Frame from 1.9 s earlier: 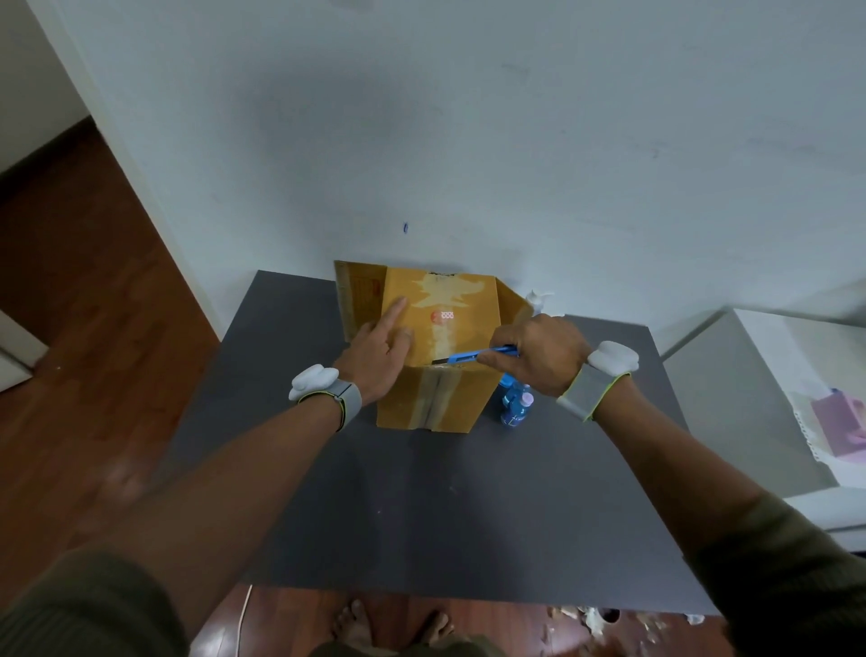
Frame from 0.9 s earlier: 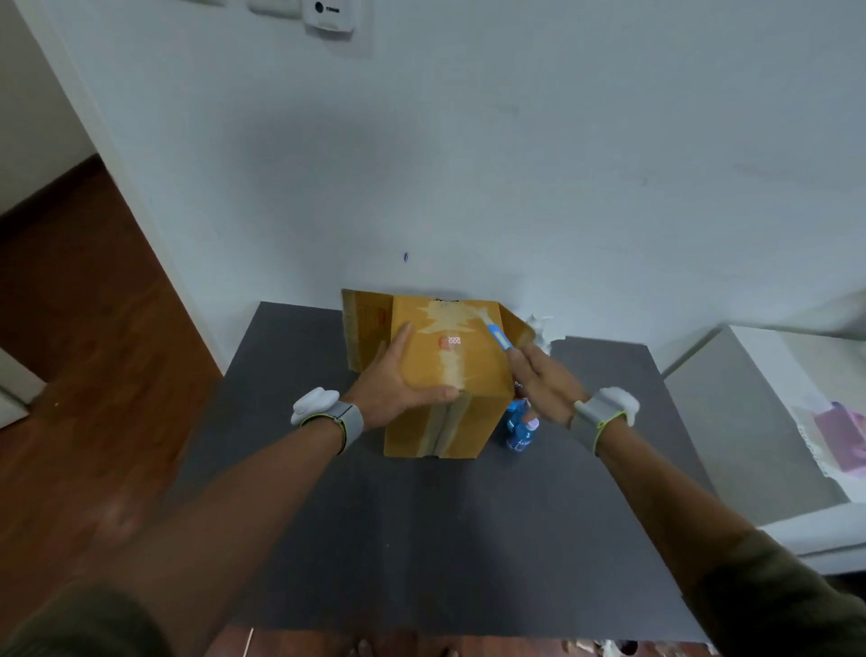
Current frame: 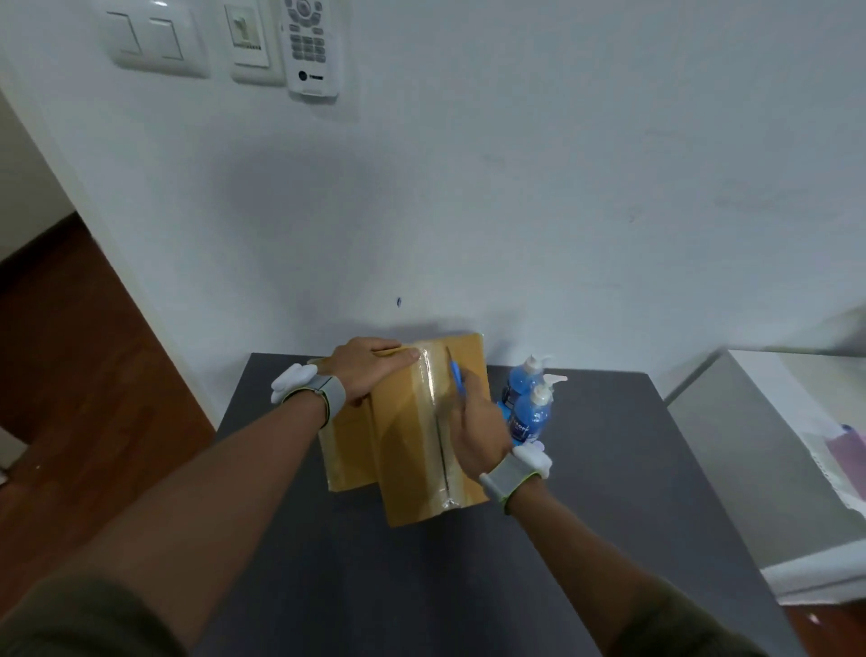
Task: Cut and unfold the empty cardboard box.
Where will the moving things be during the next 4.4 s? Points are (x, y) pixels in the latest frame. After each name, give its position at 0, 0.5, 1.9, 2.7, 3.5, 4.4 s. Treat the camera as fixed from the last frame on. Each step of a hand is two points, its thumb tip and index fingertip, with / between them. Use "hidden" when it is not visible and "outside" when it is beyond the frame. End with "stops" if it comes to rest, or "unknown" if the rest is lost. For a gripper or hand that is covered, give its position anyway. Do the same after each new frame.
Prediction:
brown cardboard box: (413, 427) (409, 419) (409, 407) (409, 401) (411, 393) (412, 387)
blue utility knife: (457, 379) (431, 368) (434, 391) (421, 351) (437, 392) (454, 444)
left hand: (423, 349)/(404, 343) (420, 338)/(400, 342) (413, 325)/(393, 346) (412, 321)/(394, 345) (408, 315)/(384, 343) (404, 311)/(372, 334)
right hand: (453, 390)/(458, 366) (433, 387)/(445, 351) (434, 413)/(445, 376) (423, 373)/(428, 340) (444, 405)/(441, 385) (464, 465)/(458, 421)

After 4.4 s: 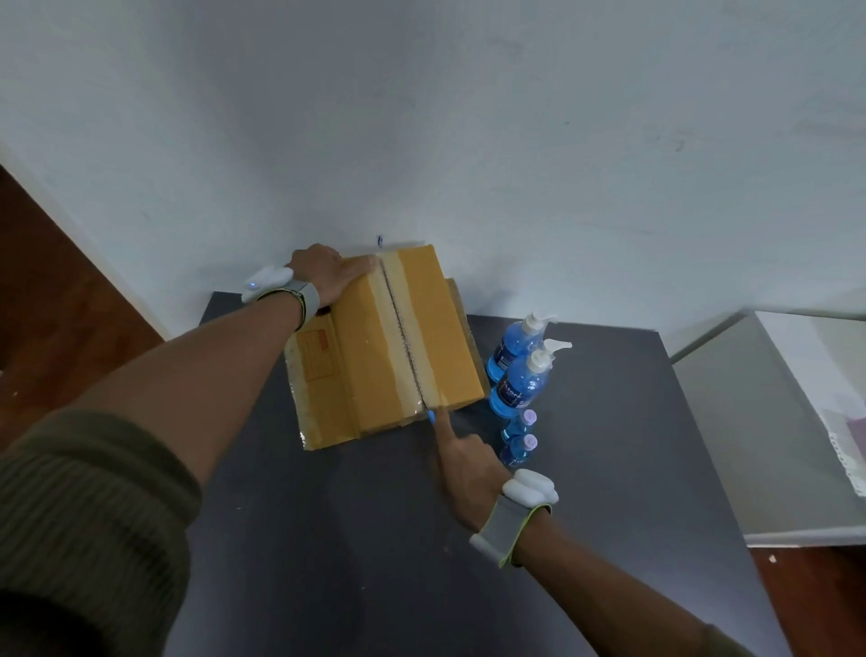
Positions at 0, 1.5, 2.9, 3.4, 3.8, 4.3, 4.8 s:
brown cardboard box: (390, 345) (393, 353) (392, 368) (392, 368) (392, 368) (382, 369) (406, 365)
blue utility knife: (433, 419) (430, 409) (495, 469) (497, 493) stops
left hand: (381, 256)/(343, 281) (396, 403)/(394, 345) (391, 417)/(384, 348) (390, 420)/(383, 352) (387, 421)/(381, 353) (384, 421)/(381, 353) (403, 361)/(381, 317)
right hand: (443, 443)/(439, 392) (433, 409)/(433, 369) (499, 490)/(491, 482) (499, 506)/(503, 516) (456, 429)/(467, 442) (407, 344)/(437, 341) (470, 341)/(475, 344)

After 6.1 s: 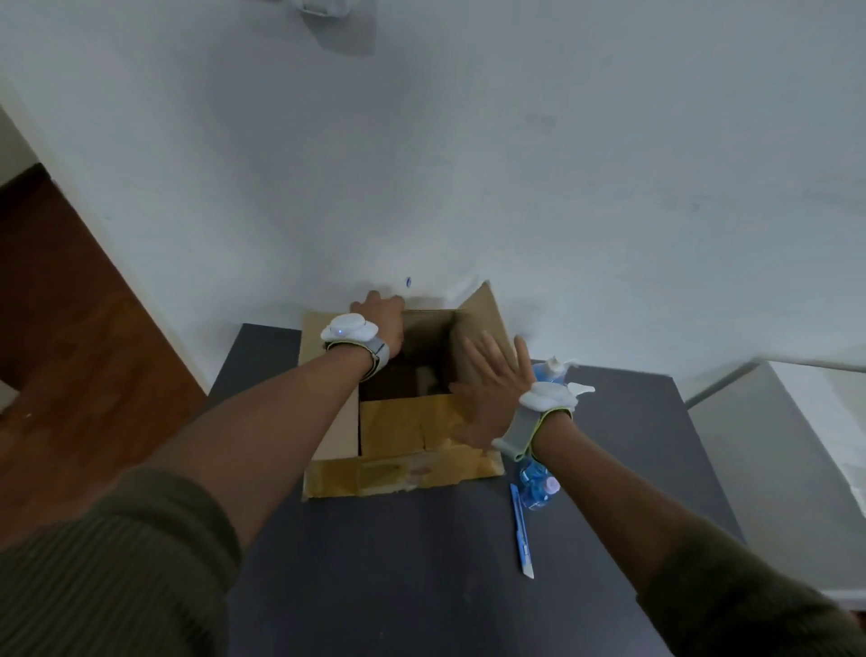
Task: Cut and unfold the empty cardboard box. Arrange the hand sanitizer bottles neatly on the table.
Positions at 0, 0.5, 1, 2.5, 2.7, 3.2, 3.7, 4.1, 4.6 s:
brown cardboard box: (410, 404) (407, 405) (407, 385) (406, 441) (398, 431) (404, 451) (404, 451) (405, 442) (405, 442)
left hand: (390, 327)/(396, 310) (375, 320)/(384, 317) (306, 279)/(295, 271) (315, 335)/(341, 309) (337, 332)/(332, 298) (400, 473)/(404, 406) (404, 450)/(398, 407) (485, 400)/(468, 385) (533, 326)/(533, 369)
right hand: (470, 462)/(469, 410) (452, 394)/(456, 374) (517, 350)/(531, 342) (519, 347)/(513, 337) (508, 341)/(511, 322) (449, 426)/(465, 409) (446, 432)/(454, 407) (501, 353)/(505, 350) (556, 342)/(550, 369)

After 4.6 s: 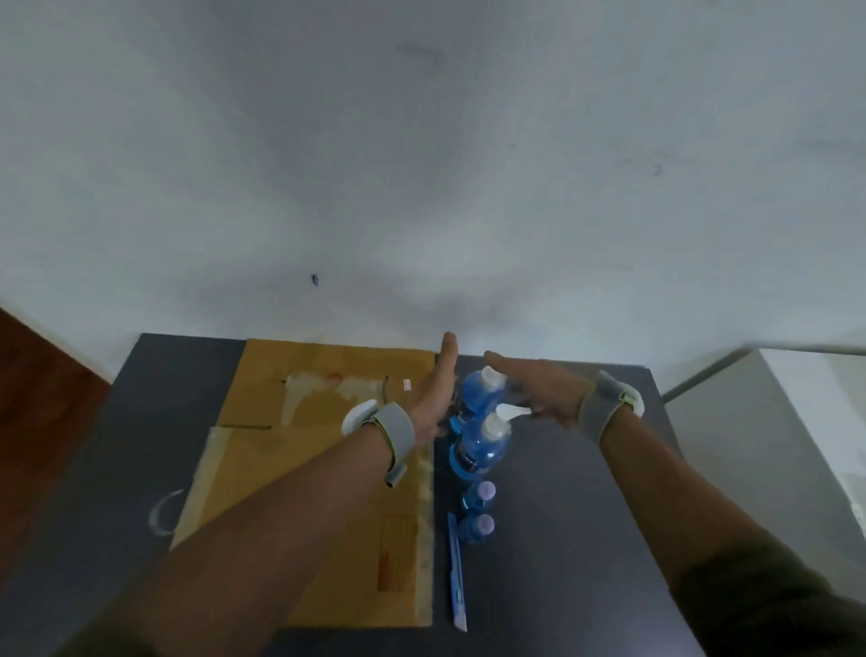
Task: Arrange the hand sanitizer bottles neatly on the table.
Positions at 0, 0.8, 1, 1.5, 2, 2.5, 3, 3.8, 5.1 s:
large blue sanitizer pump bottle: (476, 397) (464, 344) stops
large blue sanitizer pump bottle: (479, 446) (479, 446) (479, 446) (479, 446) (482, 447) (514, 394) (504, 347) (497, 344) (497, 344)
left hand: (453, 334)/(466, 381) (447, 270)/(462, 317) (445, 275)/(457, 317) (443, 314)/(443, 345) (461, 398)/(468, 436) (489, 346)/(504, 389) (492, 317)/(495, 337) (454, 420)/(437, 394) (414, 450)/(360, 421)
right hand: (481, 353)/(486, 380) (476, 298)/(475, 327) (473, 298)/(470, 328) (493, 306)/(488, 340) (497, 394)/(489, 411) (524, 342)/(514, 373) (516, 299)/(506, 331) (536, 332)/(526, 358) (489, 435)/(489, 437)

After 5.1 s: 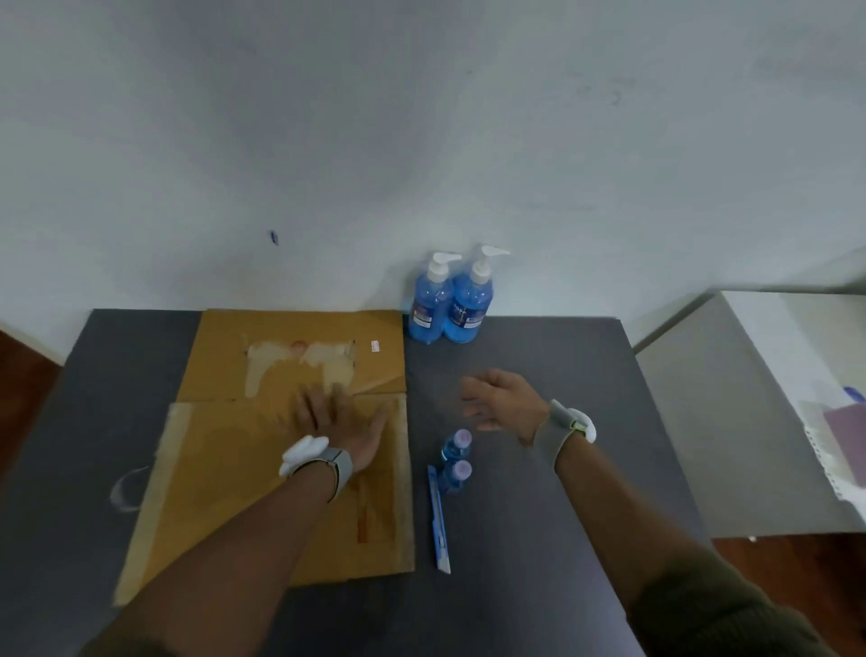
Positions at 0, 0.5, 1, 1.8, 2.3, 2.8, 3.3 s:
blue utility knife: (438, 519) (438, 519) (438, 519) (438, 519) (438, 519) (438, 497) (443, 436)
small blue sanitizer bottle: (456, 446) (456, 446) (462, 417) (456, 342) stops
small blue sanitizer bottle: (455, 475) (455, 475) (457, 458) (431, 345) stops
left hand: (390, 405)/(334, 384) (429, 477)/(429, 443) (455, 442)/(454, 436) (432, 336)/(433, 330) (394, 450)/(369, 375) (339, 511)/(347, 409) (338, 500)/(348, 408)
right hand: (463, 383)/(463, 386) (482, 433)/(457, 419) (463, 420)/(462, 414) (464, 326)/(469, 334) (442, 424)/(455, 425) (436, 490)/(448, 505) (437, 426)/(453, 437)

